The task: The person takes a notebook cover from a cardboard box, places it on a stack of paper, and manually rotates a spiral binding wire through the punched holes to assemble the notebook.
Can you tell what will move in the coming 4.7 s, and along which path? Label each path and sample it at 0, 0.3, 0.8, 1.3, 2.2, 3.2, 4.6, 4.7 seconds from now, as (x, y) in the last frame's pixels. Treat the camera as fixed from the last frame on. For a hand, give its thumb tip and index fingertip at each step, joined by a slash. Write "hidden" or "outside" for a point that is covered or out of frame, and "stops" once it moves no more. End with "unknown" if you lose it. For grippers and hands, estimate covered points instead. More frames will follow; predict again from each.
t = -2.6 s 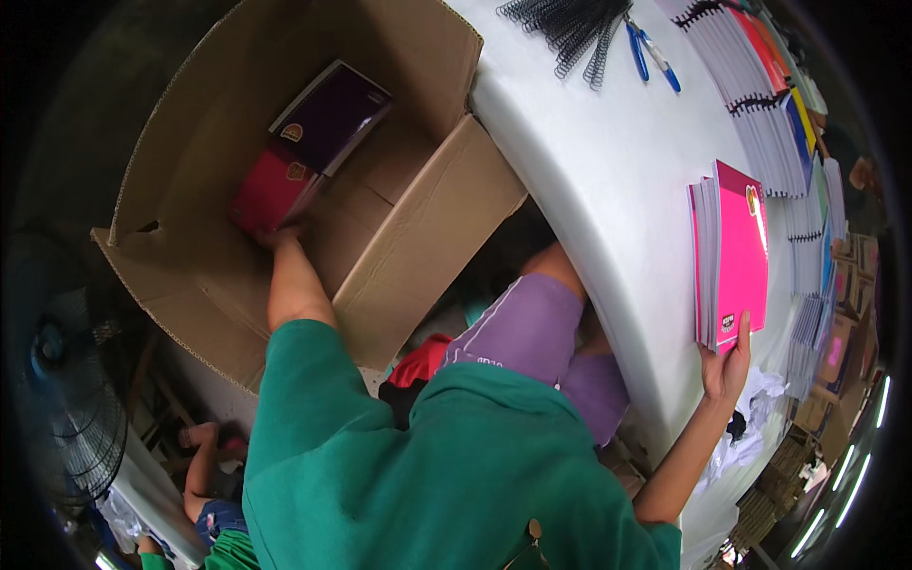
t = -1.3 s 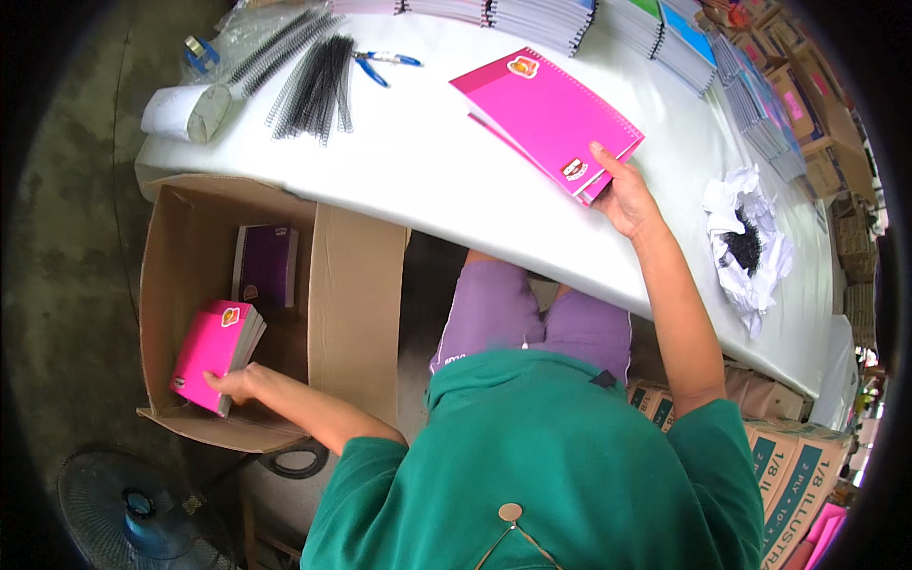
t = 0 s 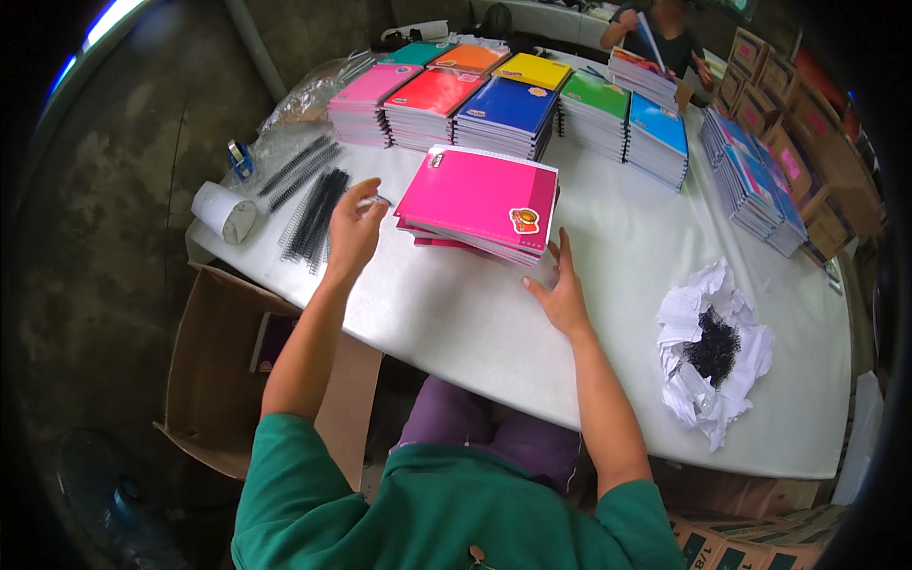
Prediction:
thick stack of pink unbound notebooks: (477, 202) (477, 202) (478, 204) (523, 217) (540, 226) (539, 213) stops
blue-handled pliers: (376, 201) (376, 201) (376, 201) (376, 201) (370, 207) (489, 174) stops
pink notebook: hidden hidden hidden hidden (535, 218) (642, 347) (528, 356) (526, 352)
left hand: (385, 203)/(375, 181) (338, 189)/(314, 184) (393, 146)/(437, 166) (475, 164)/(493, 179) (355, 217)/(350, 214) (526, 359)/(528, 273) (483, 361)/(499, 340) (477, 352)/(488, 333)
right hand: (525, 280)/(566, 229) (519, 283)/(557, 228) (575, 258)/(568, 230) (604, 252)/(584, 229) (581, 280)/(570, 254) (698, 397)/(704, 378) (573, 363)/(574, 322) (591, 332)/(606, 283)

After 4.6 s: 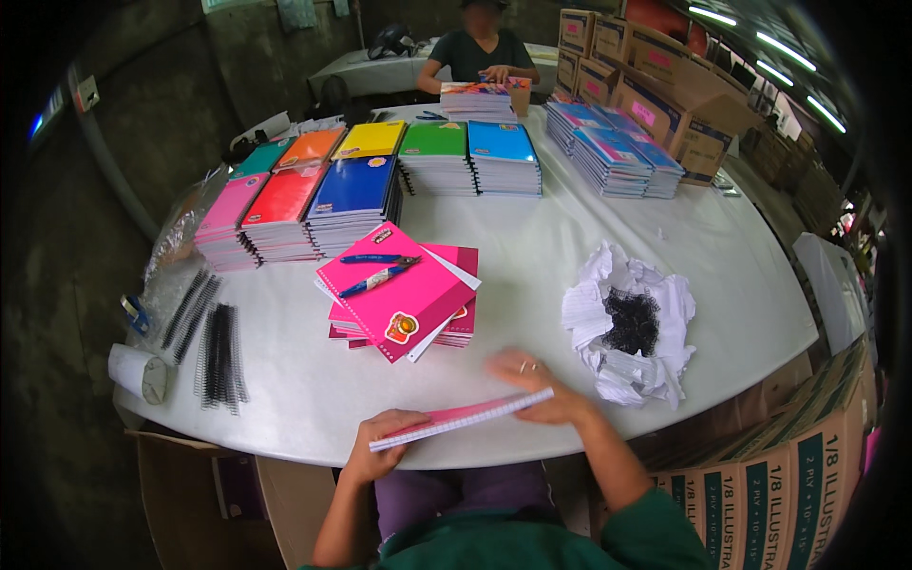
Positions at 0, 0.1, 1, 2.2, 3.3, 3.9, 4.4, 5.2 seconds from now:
pink notebook: (459, 419) (455, 417) (387, 396) (452, 398) (451, 404) (453, 411) (443, 431) (452, 419)
black spiral binding coil: hidden hidden hidden (238, 296) (348, 373) (359, 395) (356, 411) (353, 408)
left hand: (418, 442)/(425, 417) (410, 436)/(413, 414) (354, 419)/(355, 406) (232, 322)/(233, 315) (349, 385)/(346, 384) (350, 420)/(354, 387) (352, 418)/(349, 397) (366, 422)/(361, 393)
right hand: (506, 404)/(489, 370) (511, 369)/(506, 319) (507, 388)/(498, 331) (494, 399)/(481, 377) (498, 407)/(482, 392) (489, 418)/(472, 400) (494, 439)/(467, 416) (495, 418)/(478, 406)

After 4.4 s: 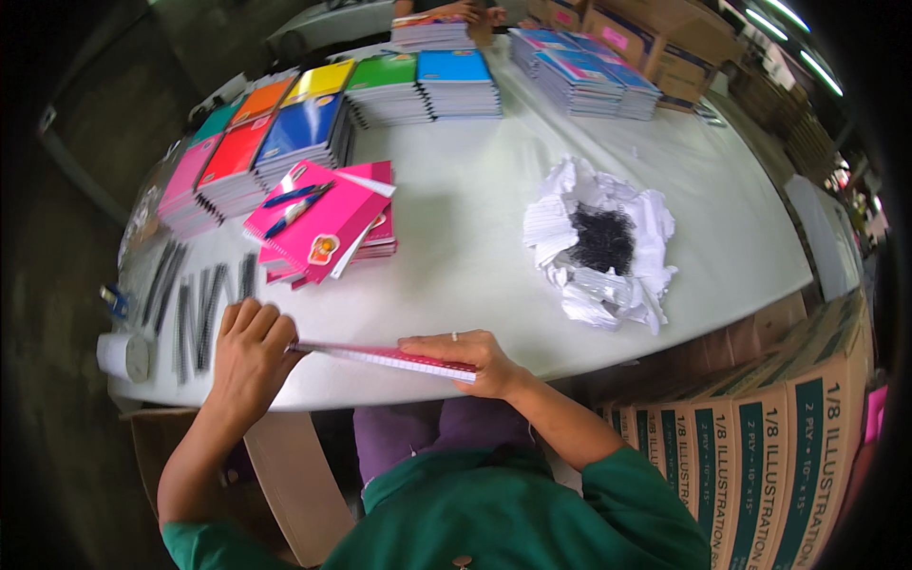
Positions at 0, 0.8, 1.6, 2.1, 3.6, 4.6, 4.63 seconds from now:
pink notebook: (389, 361) (397, 348) (388, 333) (382, 368) (337, 376) (427, 371) (427, 366)
black spiral binding coil: (299, 346) (292, 343) (268, 313) (272, 338) (298, 371) (472, 321) (473, 320)
left hand: (297, 354)/(290, 333) (309, 356)/(298, 326) (291, 325)/(283, 308) (366, 412)/(319, 357) (419, 417)/(388, 387) (399, 329)/(408, 314) (400, 328)/(407, 314)
right hand: (448, 367)/(410, 341) (446, 344)/(423, 331) (439, 334)/(423, 313) (421, 364)/(402, 344) (395, 403)/(367, 378) (430, 325)/(433, 321) (431, 324)/(434, 320)

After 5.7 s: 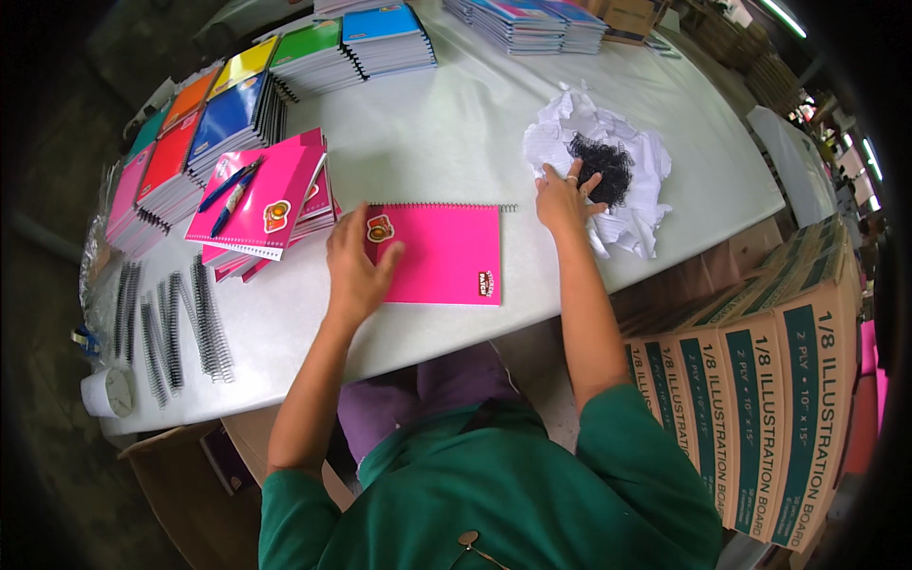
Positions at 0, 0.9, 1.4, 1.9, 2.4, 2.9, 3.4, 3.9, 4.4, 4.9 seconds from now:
thick stack of pink unbound notebooks: (266, 204) (266, 204) (266, 204) (266, 204) (266, 204) (249, 192) stops
blue-handled pliers: (232, 190) (232, 190) (232, 190) (232, 190) (232, 190) (232, 190) (232, 190) (303, 286) (232, 178) (232, 178)
pink notebook: (432, 254) (422, 210) stops
pink notebook: (256, 197) (253, 198) (320, 253) (359, 293) (374, 308) (377, 300) (378, 297) (406, 283) (389, 304) (359, 305)
pink notebook: hidden hidden (257, 195) (257, 195) (257, 195) (240, 178) (232, 178) stops
black spiral binding coil: (439, 205) (431, 169) stops
left hand: (400, 250)/(370, 210) (264, 252)/(266, 209) (280, 280)/(274, 255) (294, 331)/(274, 302) (305, 251)/(279, 204) (316, 215)/(266, 172) (302, 223)/(238, 187) (315, 274)/(294, 262) (188, 231)/(175, 232) (172, 294)/(170, 301)
right hand: (541, 181)/(550, 164) (499, 212)/(520, 160) (326, 269)/(294, 233) (398, 290)/(384, 263) (416, 306)/(399, 291) (423, 302)/(409, 285) (426, 297)/(412, 280) (452, 287)/(442, 268) (428, 305)/(411, 283) (402, 307)/(385, 283)

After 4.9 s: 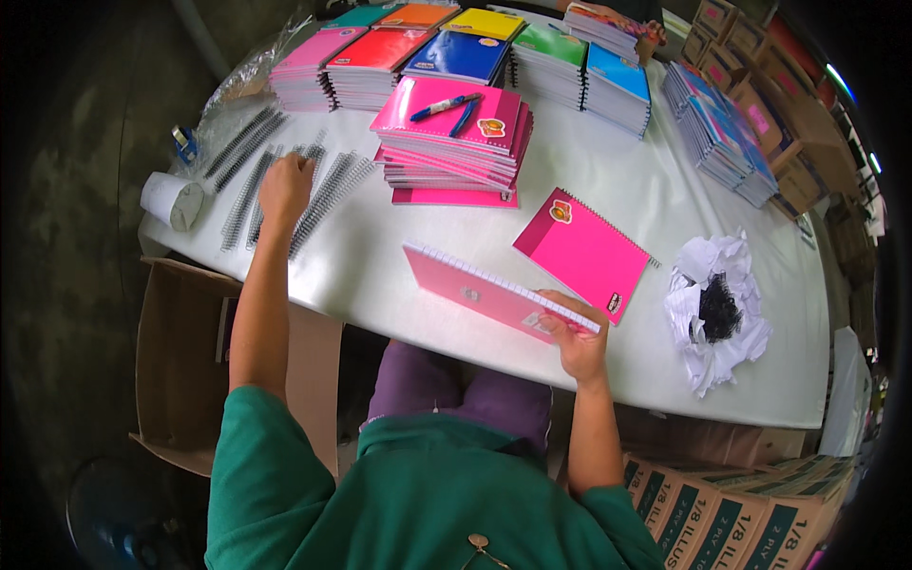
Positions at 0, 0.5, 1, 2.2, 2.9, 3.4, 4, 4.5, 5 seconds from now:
pink notebook: (494, 294) (506, 279) (503, 281) (489, 307) (465, 323) (470, 332) (465, 332) (441, 339) (439, 320)
black spiral binding coil: (306, 160) (417, 232) (377, 262) (413, 250) (353, 235) (367, 254) (369, 264) (325, 265) (368, 276)
left hand: (317, 163)/(307, 166) (416, 229)/(407, 239) (418, 212)/(406, 249) (403, 256)/(405, 235) (428, 350)/(374, 264) (364, 315)/(286, 189) (429, 357)/(373, 278) (433, 375)/(402, 306) (442, 404)/(433, 332)
right hand: (539, 321)/(541, 293) (551, 304)/(554, 280) (549, 311)/(549, 287) (534, 333)/(523, 307) (500, 357)/(497, 328) (501, 353)/(500, 329) (490, 354)/(489, 332) (477, 362)/(475, 338) (480, 363)/(478, 338)

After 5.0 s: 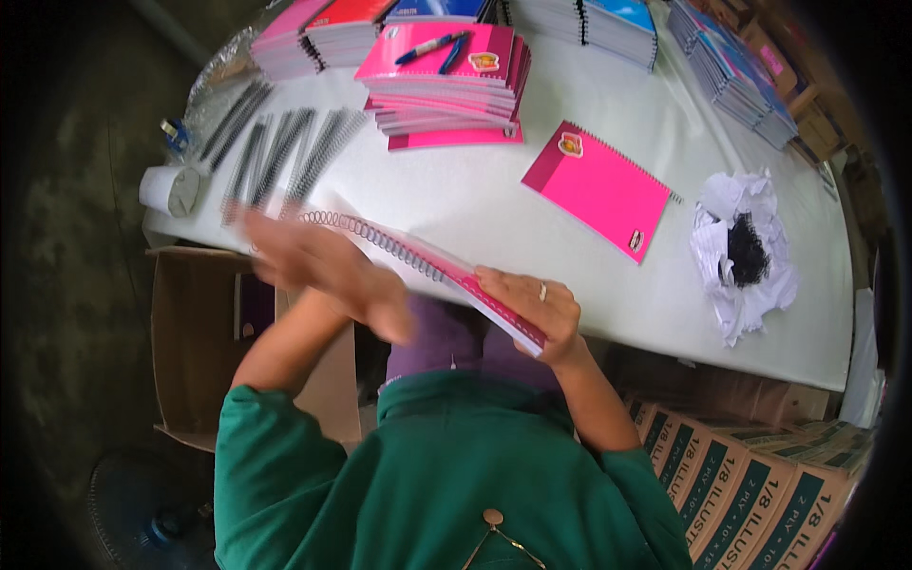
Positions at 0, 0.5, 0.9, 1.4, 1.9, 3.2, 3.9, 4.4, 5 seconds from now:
pink notebook: (442, 271) (488, 276) (452, 280) (445, 248) (451, 239) (576, 231) (593, 204) stops
pink notebook: (436, 53) (436, 53) (436, 53) (436, 53) (436, 53) (436, 53) (436, 53) (445, 63) (526, 244)
black spiral binding coil: (363, 232) (456, 238) (441, 277) (412, 242) (434, 226) (629, 287) (568, 244) (566, 242) hidden
left hand: (455, 362)/(436, 284) (497, 260)/(452, 197) (481, 352)/(461, 270) (487, 390)/(489, 314) (512, 376)/(499, 290) (510, 201)/(509, 149) (514, 235)/(517, 204) (459, 67)/(464, 53) (438, 237)/(429, 181)
right hand: (491, 315)/(485, 287) (495, 291)/(489, 248) (489, 295)/(475, 260) (484, 298)/(477, 258) (480, 296)/(480, 245) (647, 234)/(673, 212) (612, 275)/(656, 249) (640, 275)/(676, 256) (569, 280)/(576, 254)

